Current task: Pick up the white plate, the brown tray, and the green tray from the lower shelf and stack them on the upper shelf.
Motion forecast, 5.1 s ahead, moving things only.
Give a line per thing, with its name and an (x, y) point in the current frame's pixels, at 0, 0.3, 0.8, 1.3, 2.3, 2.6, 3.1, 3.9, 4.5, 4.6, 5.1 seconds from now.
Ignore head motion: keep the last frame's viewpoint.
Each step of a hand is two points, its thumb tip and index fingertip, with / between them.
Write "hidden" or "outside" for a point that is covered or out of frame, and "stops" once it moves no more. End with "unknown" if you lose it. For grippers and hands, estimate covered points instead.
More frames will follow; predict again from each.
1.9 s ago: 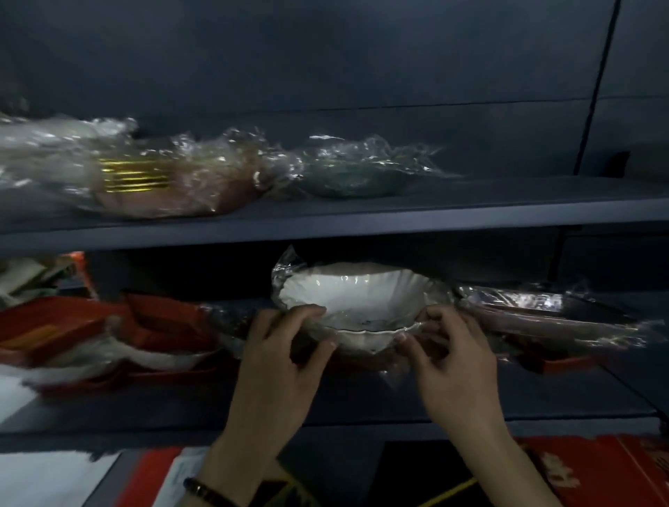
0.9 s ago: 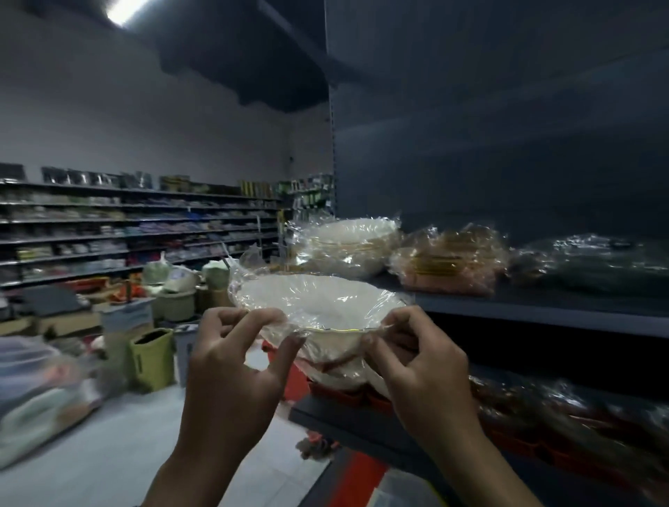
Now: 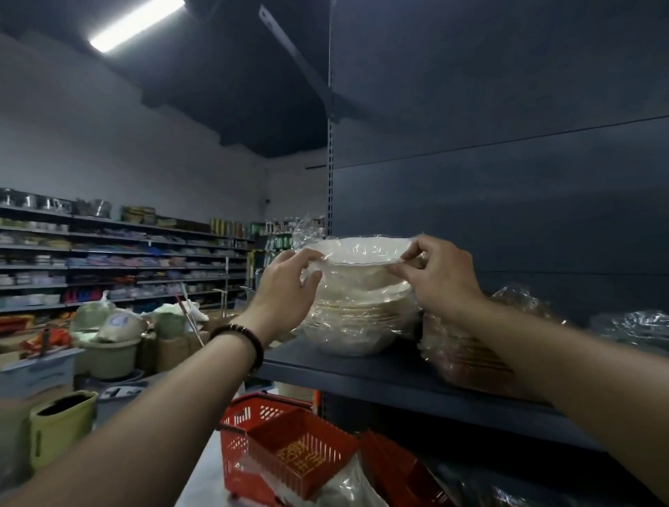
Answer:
white scalloped plate in plastic wrap: (361, 259) (348, 284) (354, 285) stops
left hand: (317, 270)/(322, 257) (305, 299)/(313, 286) (298, 314)/(316, 274) (520, 419)/(534, 413) outside outside outside outside outside outside outside
right hand: (385, 265)/(404, 267) (380, 292)/(388, 293) (413, 296)/(390, 287) (604, 348)/(598, 353) outside outside outside outside outside outside outside

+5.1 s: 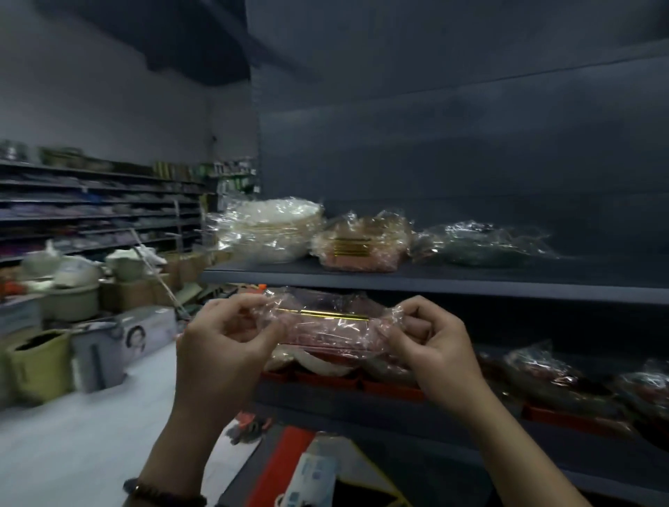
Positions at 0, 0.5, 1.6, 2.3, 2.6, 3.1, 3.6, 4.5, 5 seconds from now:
brown gold-trimmed tray in plastic wrap: (327, 326) (314, 218) (366, 238) (360, 228) stops
clear greenish dish in plastic wrap: (544, 373) (544, 373) (544, 373) (544, 373) (544, 373) (544, 373) (543, 374) (524, 352) (532, 274)
left hand: (290, 319)/(275, 303) (251, 186)/(234, 175) (330, 230)/(329, 233) (390, 306)/(384, 297) (492, 380)/(494, 368) (519, 397)/(520, 387) (522, 393)/(523, 383) (484, 357)/(478, 327) (488, 269)/(473, 235)
right hand: (384, 325)/(391, 326) (365, 210)/(376, 208) (387, 235)/(398, 236) (485, 285)/(483, 289) (579, 397)/(577, 382) (580, 415)/(592, 385) (577, 400)/(579, 388) (584, 379)/(587, 365) (617, 274)/(625, 263)

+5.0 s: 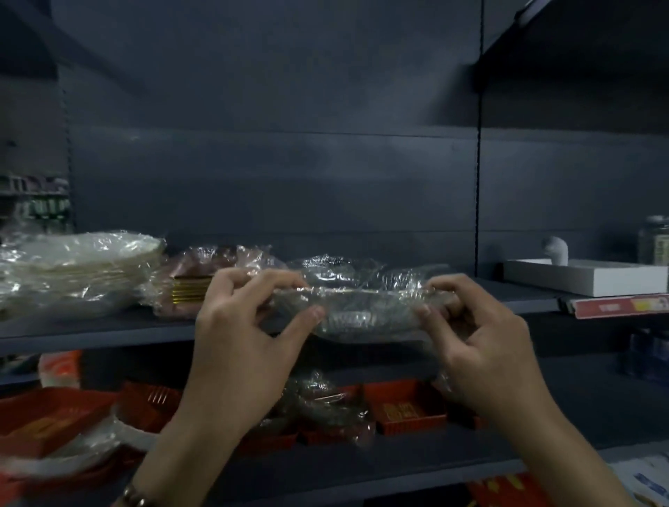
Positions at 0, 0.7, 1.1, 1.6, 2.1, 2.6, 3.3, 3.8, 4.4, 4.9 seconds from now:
clear greenish dish in plastic wrap: (366, 308) (331, 246) (335, 273) (331, 273) (324, 264) stops
clear greenish dish in plastic wrap: (454, 371) (454, 371) (454, 371) (454, 371) (454, 371) (454, 371) (501, 375) (500, 377) (452, 382) (411, 364)
left hand: (320, 316)/(306, 282) (310, 244)/(305, 236) (312, 271)/(311, 273) (307, 276)/(307, 275) (428, 379)/(429, 369) (473, 411)/(476, 392) (476, 403)/(483, 404) (473, 410)/(477, 388) (432, 422)/(424, 407) (392, 389)/(375, 369)
right hand: (417, 310)/(420, 301) (360, 233)/(366, 233) (364, 264)/(363, 263) (369, 277)/(365, 265) (481, 375)/(480, 373) (510, 445)/(508, 422) (516, 428)/(526, 388) (515, 425)/(520, 418) (480, 421)/(481, 397) (451, 387)/(451, 362)

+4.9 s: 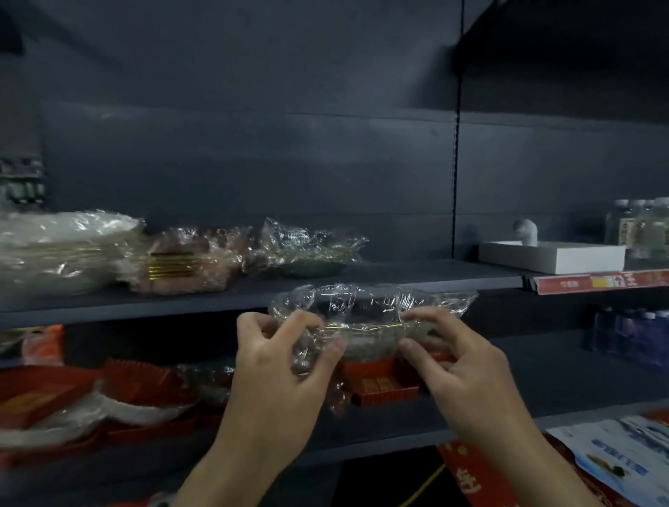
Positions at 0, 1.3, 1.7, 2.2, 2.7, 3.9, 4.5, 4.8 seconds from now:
clear greenish dish in plastic wrap: (361, 322) (312, 240) stops
clear greenish dish in plastic wrap: (303, 377) (303, 377) (303, 377) (303, 377) (303, 377) (304, 374) (312, 334) (313, 293)
left hand: (345, 346)/(333, 330) (297, 248)/(289, 244) (302, 252)/(289, 247) (288, 365)/(288, 360) (285, 410)/(283, 388) (267, 399)/(244, 361) (266, 350)/(249, 318) (267, 306)/(247, 273)
right hand: (401, 346)/(400, 322) (339, 241)/(337, 247) (337, 248)/(335, 243) (329, 365)/(327, 364) (307, 401)/(320, 364) (326, 396)/(333, 381) (340, 335)/(358, 316) (348, 298)/(363, 280)

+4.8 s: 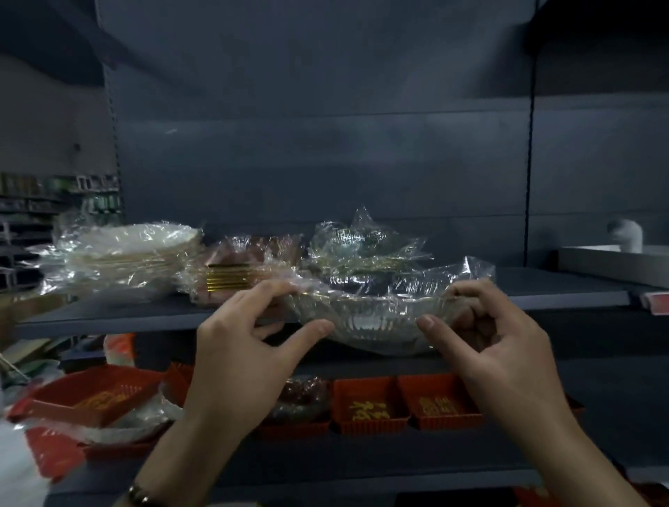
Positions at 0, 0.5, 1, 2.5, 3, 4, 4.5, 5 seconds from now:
clear greenish dish in plastic wrap: (374, 312) (372, 214) (365, 245) (367, 245) (367, 245) (367, 245) (367, 245) hidden
clear greenish dish in plastic wrap: (300, 399) (300, 399) (300, 399) (300, 399) (300, 399) (314, 393) (325, 381) (377, 274)
left hand: (329, 331)/(306, 292) (341, 211)/(330, 200) (337, 258)/(332, 261) (255, 435)/(254, 416) (268, 429)/(260, 397) (266, 436)/(258, 402) (296, 429)/(281, 409) (341, 286)/(330, 269)
right hand: (426, 327)/(441, 303) (413, 205)/(416, 198) (391, 244)/(394, 240) (301, 425)/(305, 398) (299, 416)/(298, 403) (344, 422)/(337, 407) (384, 413)/(378, 395) (440, 292)/(437, 277)

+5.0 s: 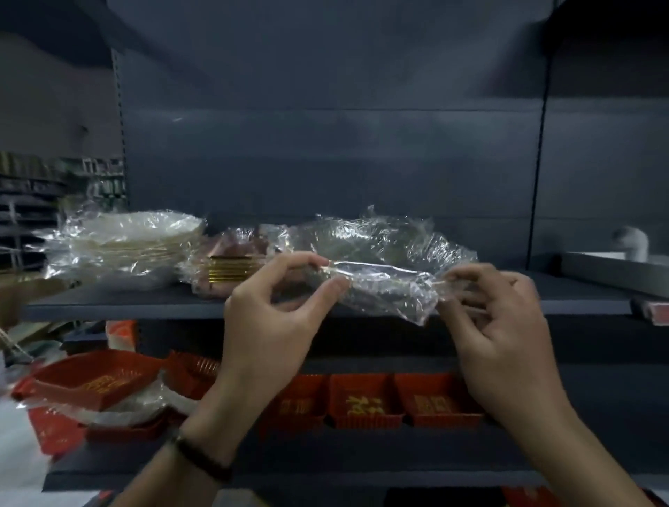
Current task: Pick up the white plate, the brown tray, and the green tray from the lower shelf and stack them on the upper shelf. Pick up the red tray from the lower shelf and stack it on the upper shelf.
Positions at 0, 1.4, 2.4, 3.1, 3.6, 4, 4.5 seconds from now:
clear greenish dish in plastic wrap: (378, 274) (366, 240) (376, 230) stops
red square tray with gold characters: (192, 374) (192, 374) (192, 374) (190, 371) (208, 378) (252, 379) (369, 387)
left hand: (342, 287)/(331, 269) (342, 247)/(337, 236) (191, 409)/(182, 394) (188, 398)/(178, 391) (183, 383)/(178, 377) (270, 403)/(240, 402) (348, 417)/(333, 383)
right hand: (440, 296)/(439, 281) (413, 265)/(404, 238) (229, 402)/(228, 390) (212, 391)/(208, 392) (242, 427)/(229, 404) (279, 403)/(294, 395) (428, 413)/(411, 417)

